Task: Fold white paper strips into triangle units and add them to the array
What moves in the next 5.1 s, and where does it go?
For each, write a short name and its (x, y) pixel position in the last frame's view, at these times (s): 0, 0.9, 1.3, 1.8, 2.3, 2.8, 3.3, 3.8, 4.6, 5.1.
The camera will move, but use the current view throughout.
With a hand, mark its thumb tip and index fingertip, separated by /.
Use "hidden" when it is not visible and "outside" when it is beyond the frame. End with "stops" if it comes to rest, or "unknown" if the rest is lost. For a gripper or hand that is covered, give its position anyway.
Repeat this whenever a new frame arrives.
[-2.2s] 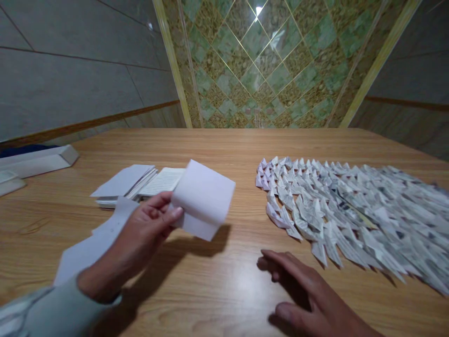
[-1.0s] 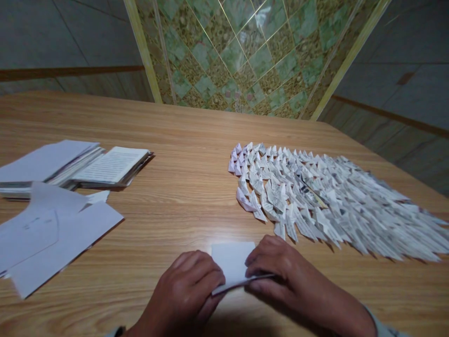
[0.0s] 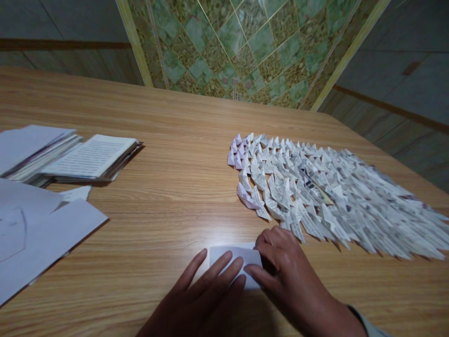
small white folding paper: (236, 266) (235, 266) (236, 265) (233, 261) (233, 260) (235, 259) (238, 268) (248, 273) (236, 263) (236, 260)
left hand: (214, 298)/(240, 283) (219, 321)/(244, 288) (188, 327)/(220, 301) (225, 289)/(228, 292) (227, 284)/(228, 286) (236, 290)/(233, 277) (225, 277)/(231, 272) (222, 265)/(235, 274) (225, 272)/(219, 282) (224, 267)/(220, 276)
right hand: (247, 264)/(257, 266) (256, 313)/(245, 284) (257, 319)/(248, 285) (237, 282)/(246, 286) (239, 276)/(245, 281) (234, 278)/(243, 283) (252, 278)/(246, 271) (256, 273)/(251, 258) (245, 270)/(247, 281) (244, 254)/(253, 263)

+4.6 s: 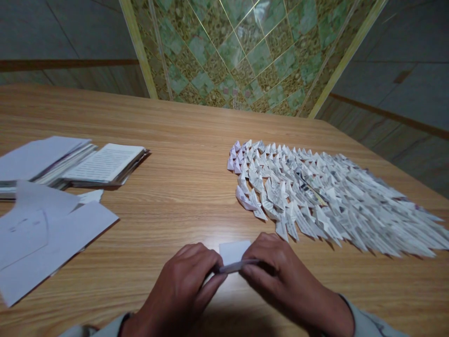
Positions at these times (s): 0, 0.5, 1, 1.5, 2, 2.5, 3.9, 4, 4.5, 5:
small white folding paper: (234, 259) (235, 257) (235, 256) (233, 257) (233, 253) (236, 255) (231, 247) (228, 254) (226, 261) (227, 254)
left hand: (224, 266)/(219, 276) (224, 262)/(220, 270) (234, 310)/(237, 269) (228, 295)/(223, 278) (233, 303)/(231, 272) (228, 306)/(227, 277) (211, 263)/(224, 262) (213, 266)/(227, 261) (218, 270)/(223, 279) (222, 271)/(223, 276)
right hand: (243, 265)/(245, 275) (243, 253)/(251, 261) (243, 252)/(249, 258) (243, 252)/(248, 254) (237, 277)/(233, 274) (246, 302)/(241, 276) (237, 257)/(235, 268) (238, 259)/(235, 269) (228, 269)/(224, 248) (243, 263)/(232, 269)

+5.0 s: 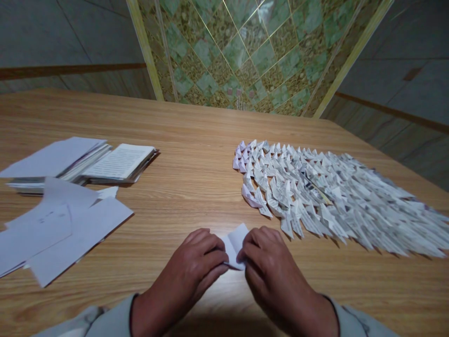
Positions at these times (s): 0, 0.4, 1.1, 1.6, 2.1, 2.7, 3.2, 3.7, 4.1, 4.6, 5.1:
small white folding paper: (234, 248) (231, 247) (230, 247) (234, 246) (234, 241) (235, 248) (238, 245) (235, 254) (235, 261) (231, 261) (229, 262)
left hand: (230, 263)/(231, 268) (225, 254)/(219, 260) (223, 256)/(216, 255) (234, 264)/(234, 264) (233, 258)/(229, 260) (227, 253)/(229, 258) (217, 249)/(224, 250) (226, 270)/(236, 268) (216, 287)/(233, 279) (216, 303)/(230, 289) (221, 311)/(226, 292)
right hand: (249, 257)/(239, 262) (239, 263)/(243, 269) (239, 267)/(241, 262) (240, 264)/(242, 263) (240, 258)/(240, 265) (241, 256)/(242, 264) (252, 249)/(248, 253) (238, 262)/(243, 270) (244, 276)/(243, 277) (238, 265)/(247, 271) (235, 263)/(243, 263)

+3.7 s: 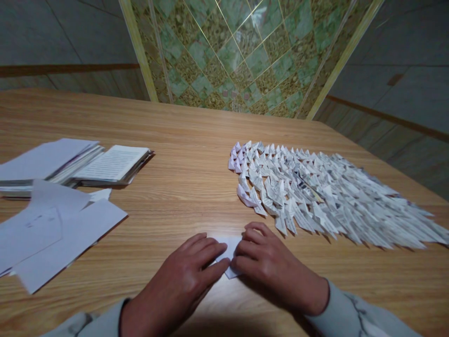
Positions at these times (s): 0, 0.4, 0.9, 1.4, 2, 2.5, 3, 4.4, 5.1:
small white folding paper: (230, 253) (230, 259) (227, 260) (225, 261) (227, 259) (232, 258) (233, 253) (234, 260) (234, 276)
left hand: (221, 268)/(232, 266) (212, 287)/(229, 277) (212, 302)/(226, 287) (217, 310)/(222, 290) (220, 311)/(229, 285) (211, 305)/(233, 290) (239, 316)/(248, 280) (248, 310)/(245, 283) (230, 266)/(228, 267)
right hand: (234, 260)/(238, 268) (240, 273)/(239, 275) (233, 263)/(243, 269) (231, 262)/(238, 261) (237, 249)/(240, 253) (238, 299)/(235, 276) (245, 253)/(246, 253) (245, 255)/(241, 251) (235, 261)/(243, 266)

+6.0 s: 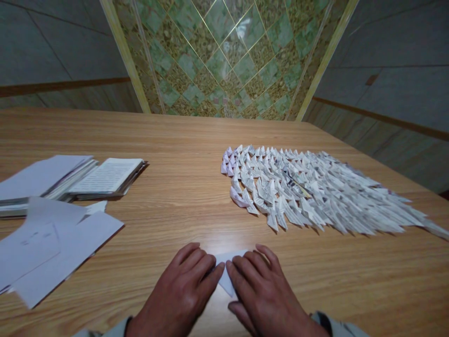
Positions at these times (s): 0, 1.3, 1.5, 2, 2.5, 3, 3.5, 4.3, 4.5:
small white folding paper: (226, 273) (224, 270) (225, 274) (224, 260) (229, 256) (230, 254) (231, 253) (229, 250) (229, 249)
left hand: (220, 280)/(224, 272) (224, 266)/(219, 255) (224, 260)/(225, 253) (217, 260)/(222, 261) (219, 264)/(216, 273) (216, 260)/(212, 267) (216, 256)/(209, 259) (226, 260)/(222, 263) (227, 261)/(223, 262)
right hand: (223, 303)/(223, 269) (226, 267)/(229, 255) (227, 262)/(228, 261) (223, 252)/(230, 256) (234, 264)/(237, 269) (244, 255)/(251, 261) (246, 254)/(250, 260) (235, 257)/(238, 264) (236, 252)/(239, 262)

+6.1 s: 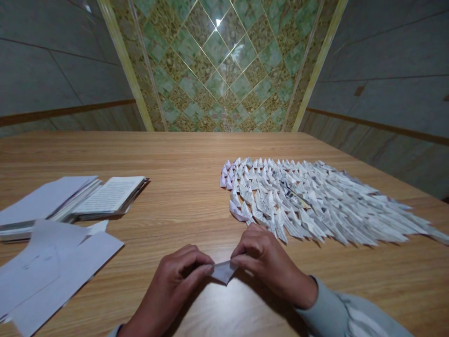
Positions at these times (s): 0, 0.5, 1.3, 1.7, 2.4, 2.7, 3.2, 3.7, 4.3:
small white folding paper: (223, 271) (228, 273) (222, 256) (213, 266) (212, 261) (220, 266) (212, 274) (202, 285) (212, 292)
left hand: (210, 264)/(213, 276) (212, 270)/(214, 277) (225, 278)/(230, 277) (219, 271)/(219, 274) (216, 269)/(217, 276) (219, 280)/(214, 282) (214, 276)/(212, 264) (203, 274)/(203, 284) (214, 281)/(217, 269)
right hand: (232, 260)/(234, 265) (235, 257)/(235, 258) (229, 257)/(227, 262) (218, 283)/(213, 274) (219, 274)/(216, 272) (225, 272)/(217, 265) (226, 273)/(218, 278) (223, 290)/(210, 267) (218, 271)/(218, 278)

